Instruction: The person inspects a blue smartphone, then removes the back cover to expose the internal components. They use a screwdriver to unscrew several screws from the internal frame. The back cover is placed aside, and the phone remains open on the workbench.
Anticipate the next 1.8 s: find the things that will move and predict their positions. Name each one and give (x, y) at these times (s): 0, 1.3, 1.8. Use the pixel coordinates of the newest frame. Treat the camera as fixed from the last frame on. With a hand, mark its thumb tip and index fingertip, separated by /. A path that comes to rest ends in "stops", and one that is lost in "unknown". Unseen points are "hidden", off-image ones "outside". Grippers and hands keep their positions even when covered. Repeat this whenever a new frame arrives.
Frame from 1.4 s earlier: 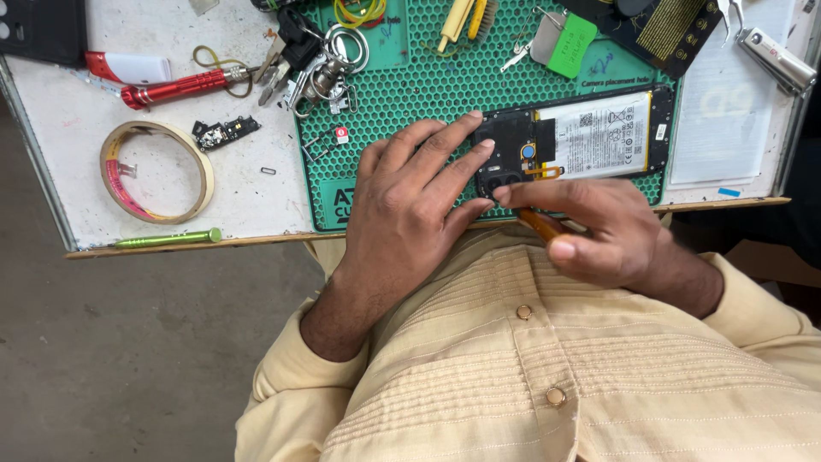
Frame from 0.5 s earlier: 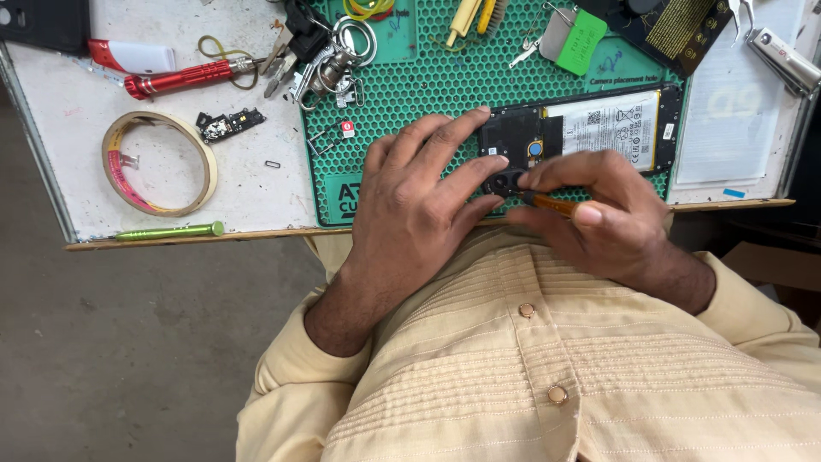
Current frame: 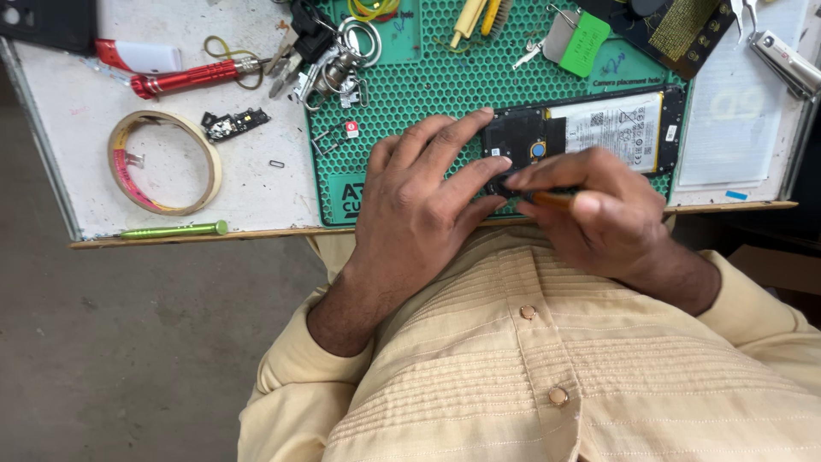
orange precision screwdriver: (552, 199) (578, 192) (599, 175)
left hand: (503, 203)/(500, 162) (515, 195)/(513, 165) (529, 190)/(528, 169)
right hand: (522, 213)/(575, 203) (539, 208)/(617, 176) (563, 187)/(649, 144)

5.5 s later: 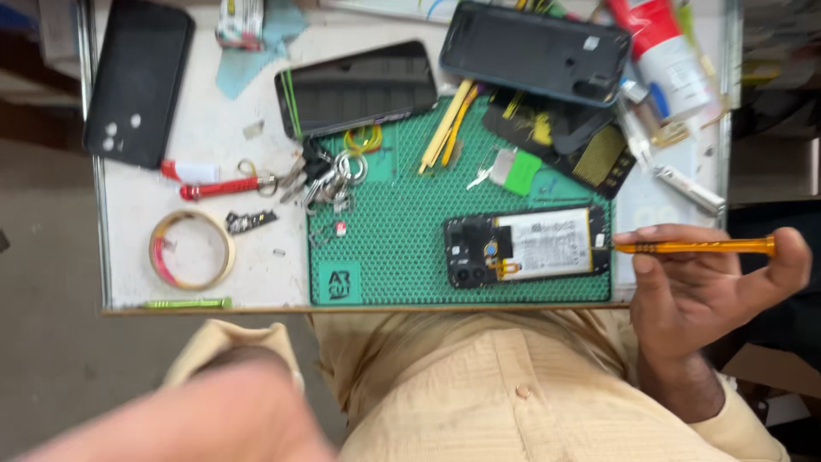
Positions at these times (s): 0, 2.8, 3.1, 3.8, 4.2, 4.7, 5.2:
orange precision screwdriver: (699, 246) (468, 289) (447, 293) (409, 295) (431, 313) (413, 317) (422, 307)
right hand: (640, 258)/(767, 240) (456, 294)/(484, 284) (443, 301)/(450, 288) (416, 305)/(384, 283) (432, 323)/(411, 298) (408, 319)/(373, 320) (427, 310)/(398, 307)

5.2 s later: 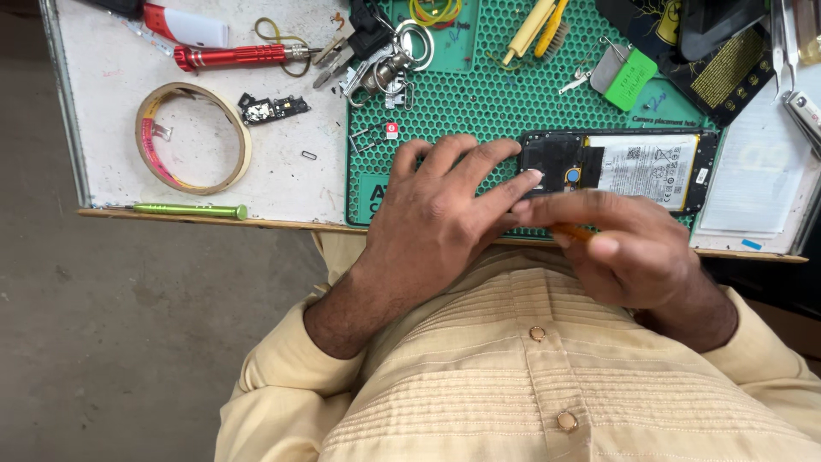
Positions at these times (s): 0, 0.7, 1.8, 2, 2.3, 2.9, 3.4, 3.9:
orange precision screwdriver: (572, 234) (590, 236) (775, 179) (770, 180) (772, 179) (808, 198) (724, 177) (625, 174)
left hand: (519, 221)/(531, 173) (530, 215)/(525, 202) (552, 210)/(562, 201) (561, 207)/(569, 205) (649, 182)/(650, 179) (729, 104)/(751, 99) (561, 230)/(589, 126) (534, 228)/(560, 130)
right hand: (549, 237)/(579, 232) (555, 240)/(599, 227) (704, 197)/outside (709, 203)/outside (710, 202)/outside (737, 214)/outside (660, 194)/outside (575, 190)/(687, 148)

